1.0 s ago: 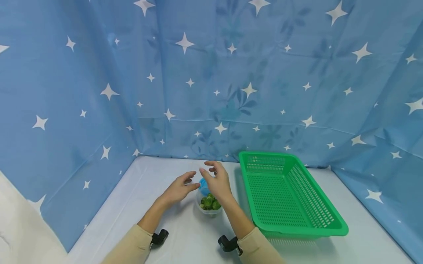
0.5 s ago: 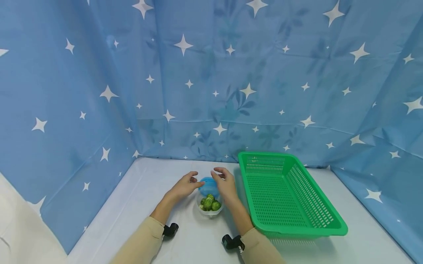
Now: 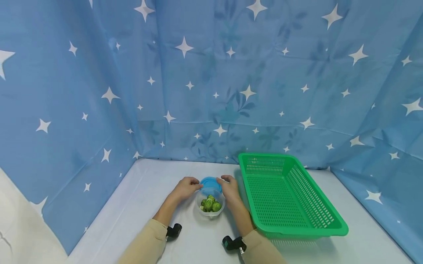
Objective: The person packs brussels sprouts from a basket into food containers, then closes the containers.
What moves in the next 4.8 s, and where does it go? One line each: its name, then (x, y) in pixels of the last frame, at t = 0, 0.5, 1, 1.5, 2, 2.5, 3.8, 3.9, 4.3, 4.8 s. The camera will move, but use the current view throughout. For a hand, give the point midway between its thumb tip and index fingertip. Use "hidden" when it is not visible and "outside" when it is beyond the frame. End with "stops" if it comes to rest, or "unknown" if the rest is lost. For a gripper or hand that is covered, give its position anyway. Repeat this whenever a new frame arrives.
translucent blue container lid: (210, 184) (209, 182) (208, 174) (207, 175) (208, 184) (208, 197) (209, 201) stops
left hand: (203, 185) (202, 184) (201, 173) (201, 173) (203, 180) (206, 191) (205, 197) stops
right hand: (223, 178) (223, 181) (222, 174) (218, 174) (217, 178) (214, 187) stops

